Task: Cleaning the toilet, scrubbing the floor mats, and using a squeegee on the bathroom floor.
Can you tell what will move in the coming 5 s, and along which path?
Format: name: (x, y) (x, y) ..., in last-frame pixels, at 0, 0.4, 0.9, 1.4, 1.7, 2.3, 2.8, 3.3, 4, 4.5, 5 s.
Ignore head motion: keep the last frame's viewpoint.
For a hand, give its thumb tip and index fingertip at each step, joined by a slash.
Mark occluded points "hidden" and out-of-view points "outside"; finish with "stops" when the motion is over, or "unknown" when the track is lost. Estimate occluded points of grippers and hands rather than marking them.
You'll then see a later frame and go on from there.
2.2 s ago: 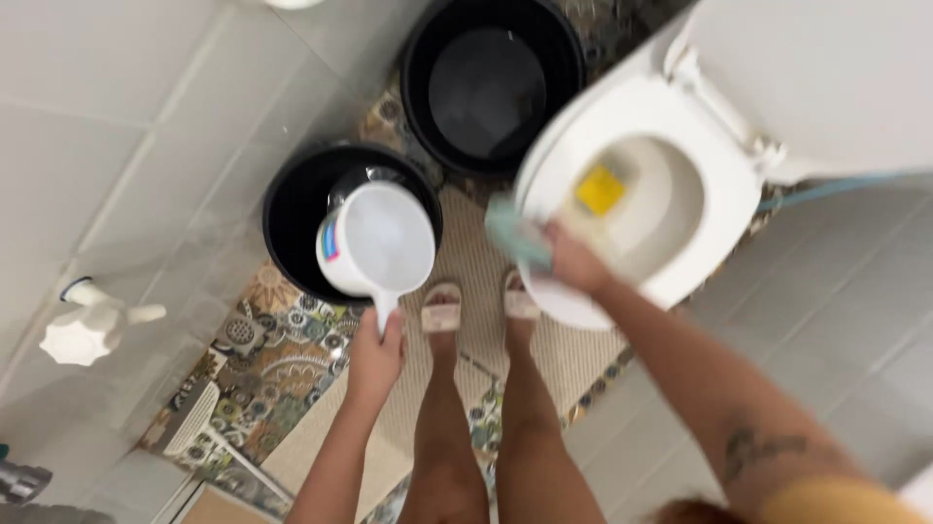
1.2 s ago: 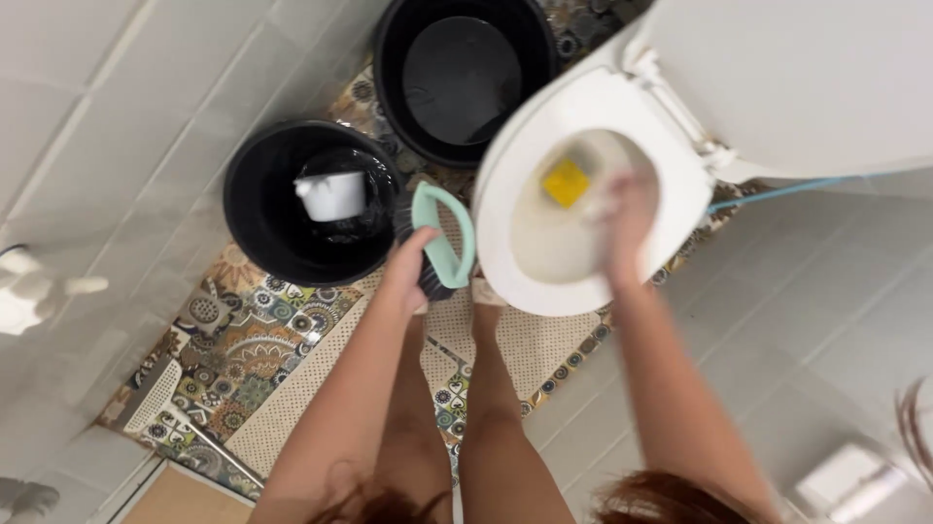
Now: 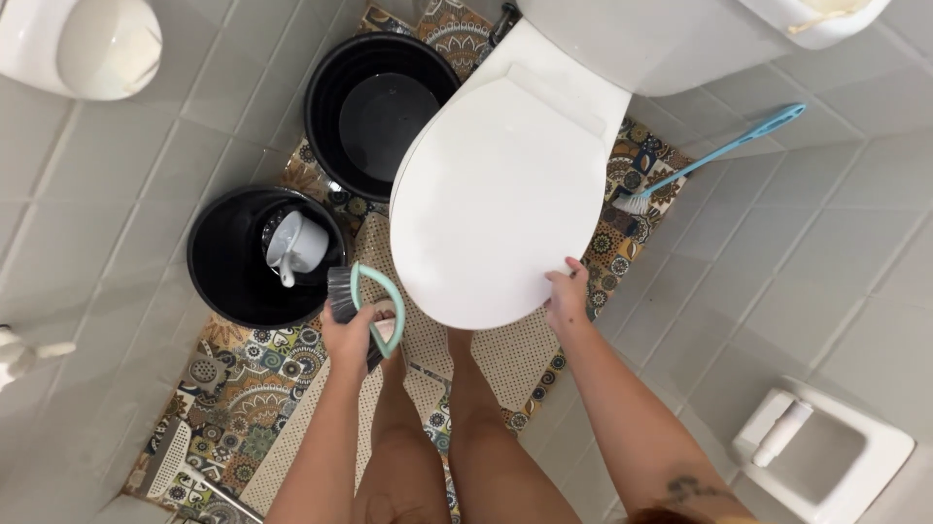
mint green scrub brush: (366, 309) (428, 276) (523, 242) (505, 48) (628, 122) (531, 68) (503, 61) (517, 59) (553, 65) (632, 154) (633, 182)
left hand: (369, 306)/(343, 292) (432, 265)/(412, 260) (488, 237)/(446, 185) (490, 235)/(471, 156) (483, 229)/(470, 154) (479, 227)/(469, 154) (459, 214)/(467, 154) (459, 215)/(469, 156) (485, 235)/(466, 152) stops
right hand: (547, 275)/(569, 258) (488, 265)/(517, 230) (520, 271)/(540, 233) (518, 88)/(521, 21) (621, 148)/(640, 94) (542, 103)/(530, 34) (526, 80)/(493, 30) (527, 83)/(501, 34) (563, 107)/(572, 45) (622, 164)/(663, 151) (619, 202)/(662, 176)

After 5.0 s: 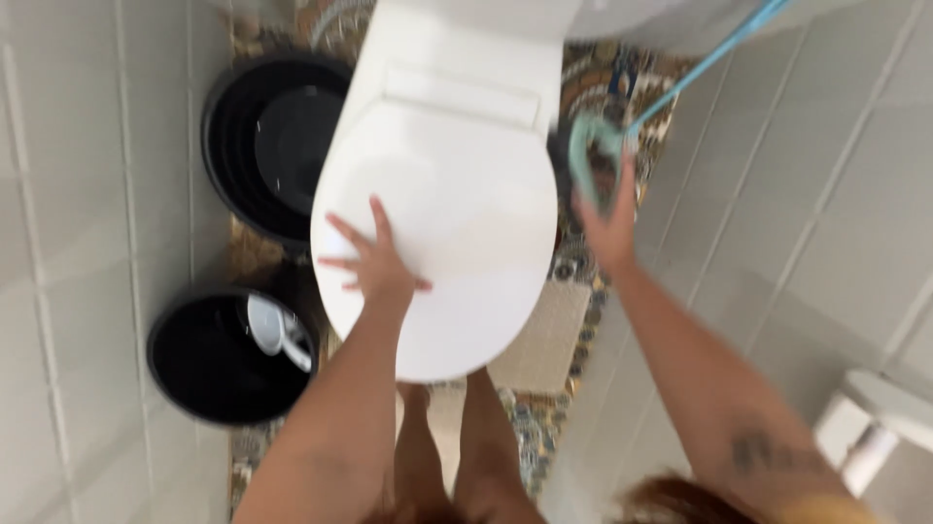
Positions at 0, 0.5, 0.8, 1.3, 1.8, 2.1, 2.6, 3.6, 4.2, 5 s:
mint green scrub brush: (588, 163) (578, 158) (579, 155) (562, 128) (525, 91) (567, 117) (547, 105) outside outside outside
left hand: (430, 289)/(369, 198) (431, 293)/(371, 201) (431, 289)/(370, 196) (460, 262)/(415, 167) (460, 257)/(426, 166) (461, 255)/(429, 163) (445, 242)/(429, 158) outside outside outside/(483, 520)
right hand: (577, 194)/(624, 145) (585, 199)/(592, 138) (582, 186)/(602, 123) (570, 175)/(584, 103) (553, 140)/(532, 64) (580, 162)/(582, 89) (554, 147)/(570, 71) outside outside outside

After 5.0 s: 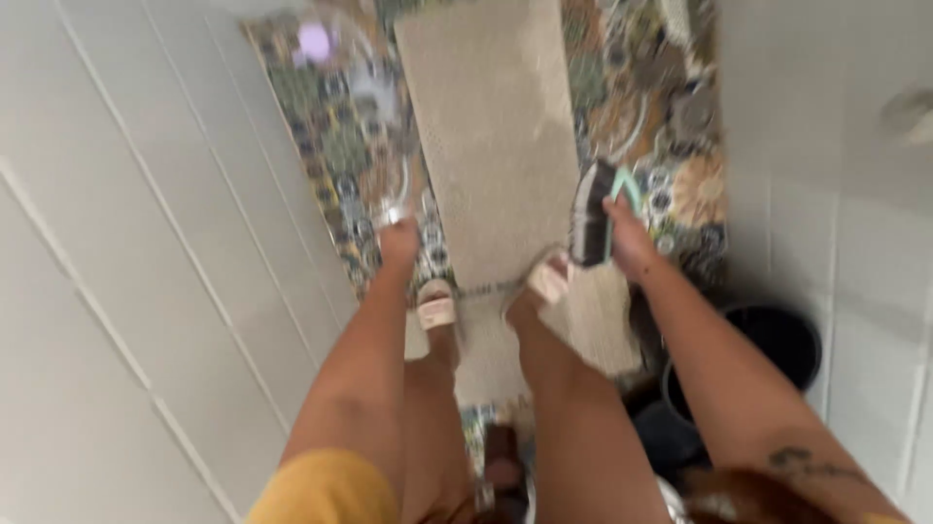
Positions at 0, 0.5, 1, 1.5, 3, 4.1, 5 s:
mint green scrub brush: (599, 213) (606, 212) (564, 193) (582, 186) (625, 196) (627, 202) (582, 179)
beige perforated bath mat: (488, 146) (488, 146) (488, 146) (488, 142) (534, 170) (530, 176) (506, 214)
left hand: (412, 220)/(410, 227) (451, 216)/(448, 222) (451, 168)/(441, 169) (437, 141)/(428, 140) (507, 188)/(508, 183) (534, 155)/(529, 153) (488, 256)/(489, 246)
right hand: (606, 199)/(603, 185) (600, 198)/(618, 182) (558, 186)/(580, 176) (580, 172)/(602, 167) (633, 188)/(653, 185) (633, 195)/(653, 186) (589, 170)/(593, 156)

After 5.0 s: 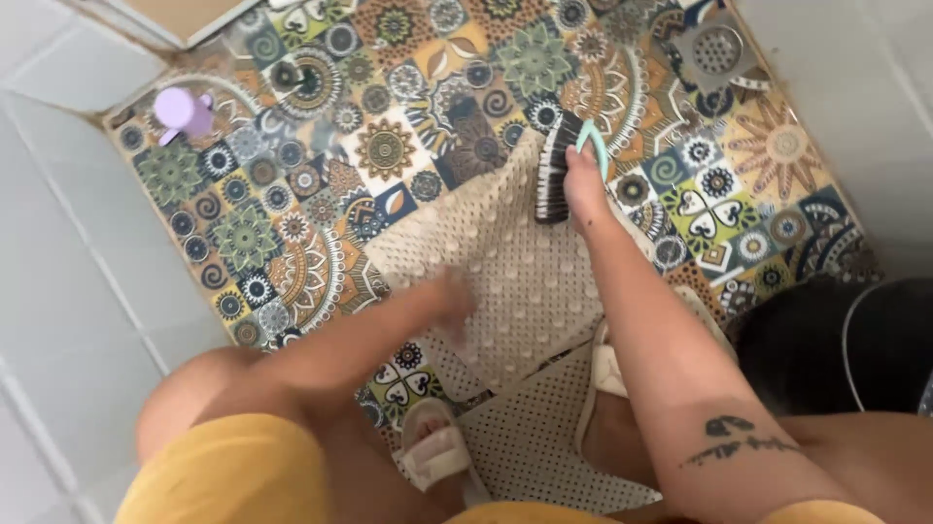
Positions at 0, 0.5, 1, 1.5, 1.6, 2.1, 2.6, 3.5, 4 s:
mint green scrub brush: (569, 167) (593, 175) (630, 164) (525, 194) (518, 199) (505, 183) (557, 130) (558, 124) (559, 121)
beige perforated bath mat: (496, 269) (523, 267) (493, 284) (476, 306) (509, 308) stops
left hand: (469, 325)/(468, 312) (535, 169)/(510, 160) (516, 258)/(521, 257) (508, 354)/(510, 328) (505, 269)/(493, 255) (529, 177)/(528, 160) (583, 134)/(568, 105) stops
right hand: (572, 147)/(573, 131) (603, 158)/(601, 148) (621, 148)/(638, 132) (507, 210)/(493, 169) (494, 199)/(503, 165) (677, 65)/(668, 55) (721, 65)/(718, 59) (703, 69)/(704, 68) (711, 55)/(710, 45)

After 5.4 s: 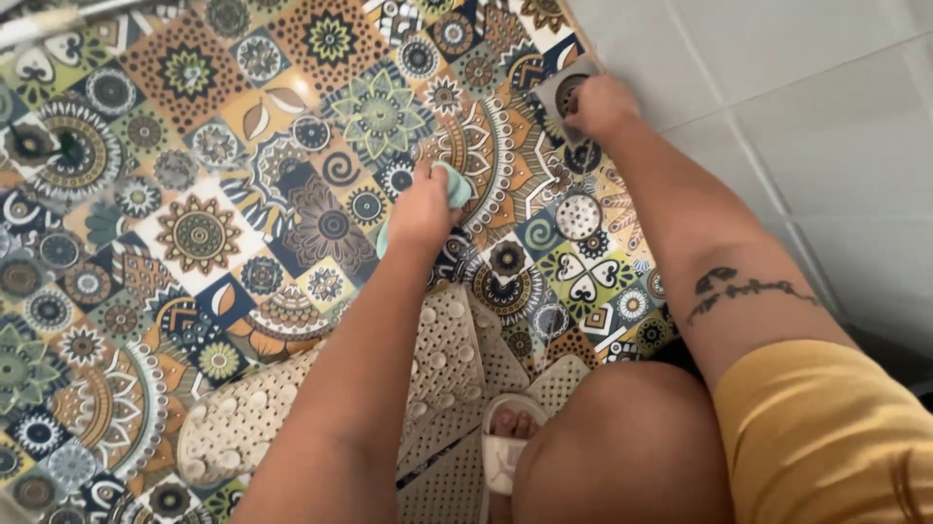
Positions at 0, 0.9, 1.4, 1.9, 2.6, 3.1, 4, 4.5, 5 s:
mint green scrub brush: (426, 208) (425, 209) (424, 207) (423, 208) (415, 173) (338, 165) (291, 140) (254, 103) (384, 129)
beige perforated bath mat: (408, 378) (408, 378) (408, 378) (408, 378) (408, 378) (406, 331) (442, 328) (445, 323) (440, 338)
round metal drain insert: (574, 96) (573, 97) (573, 98) (571, 99) hidden hidden (569, 213) stops
left hand: (454, 217)/(439, 181) (455, 216)/(438, 185) (454, 215)/(438, 183) (453, 215)/(436, 184) (432, 164)/(403, 157) (382, 319)/(324, 286) (372, 354)/(323, 305) (363, 345)/(321, 300) (370, 342)/(324, 303)
right hand: (570, 123)/(572, 112) (568, 126)/(578, 118) (572, 129)/(576, 119) (572, 127)/(581, 98) (444, 226)/(454, 205) (308, 208)/(346, 113) (303, 192)/(279, 139) (260, 163)/(228, 114) (388, 179)/(382, 123)

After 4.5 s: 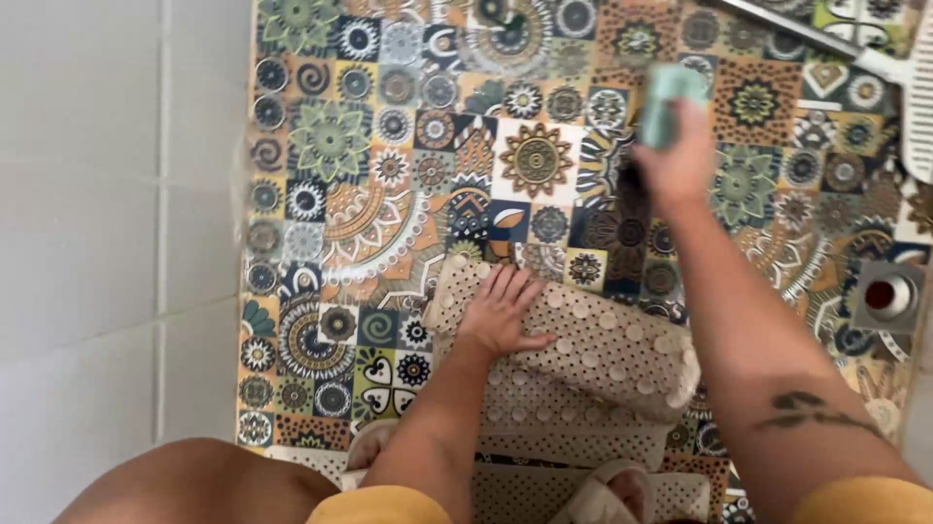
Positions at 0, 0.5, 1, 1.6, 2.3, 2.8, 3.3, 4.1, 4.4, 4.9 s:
mint green scrub brush: (671, 114) (732, 204) (742, 221) (756, 175) (564, 180) (513, 104) (482, 77) (276, 173) (475, 168) (337, 133)
beige perforated bath mat: (561, 357) (566, 366) (570, 362) (572, 363) (579, 360) (550, 360) (545, 360) (527, 392) (562, 377) (535, 347)
left hand: (555, 339)/(540, 276) (555, 340)/(544, 281) (563, 341)/(546, 281) (567, 336)/(550, 277) (570, 329)/(555, 276) (557, 325)/(542, 268) (551, 327)/(537, 268) (553, 311)/(550, 270) (556, 327)/(541, 270) (433, 200)/(372, 152)
right hand: (618, 152)/(640, 104) (692, 239)/(735, 199) (703, 260)/(740, 220) (686, 198)/(732, 159) (569, 229)/(569, 199) (504, 151)/(499, 100) (469, 120)/(468, 74) (326, 205)/(300, 192) (493, 201)/(481, 153) (369, 161)/(343, 125)

